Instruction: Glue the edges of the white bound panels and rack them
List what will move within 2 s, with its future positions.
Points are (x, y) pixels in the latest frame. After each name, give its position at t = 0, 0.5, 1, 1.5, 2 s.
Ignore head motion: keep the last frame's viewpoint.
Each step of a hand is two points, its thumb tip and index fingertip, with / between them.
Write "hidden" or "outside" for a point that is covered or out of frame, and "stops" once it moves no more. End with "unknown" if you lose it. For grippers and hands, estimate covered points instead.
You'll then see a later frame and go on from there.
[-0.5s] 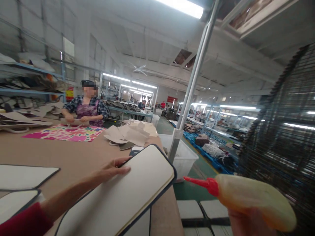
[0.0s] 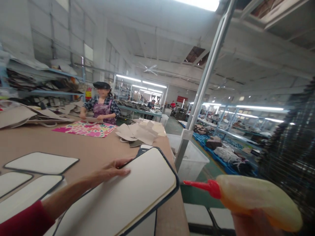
white panel with dark bound edge: (124, 196) (131, 206) (145, 207) (146, 207) (139, 202)
glue squeeze bottle with red nozzle: (253, 199) (251, 200) (247, 200) (240, 199) (234, 198)
left hand: (133, 171)/(141, 163) (140, 176)/(145, 169) (151, 177)/(154, 170) (152, 175)/(152, 167) (147, 173)/(147, 165)
right hand: (249, 199)/(264, 184) (249, 200)/(258, 188) (246, 201)/(258, 191) unknown

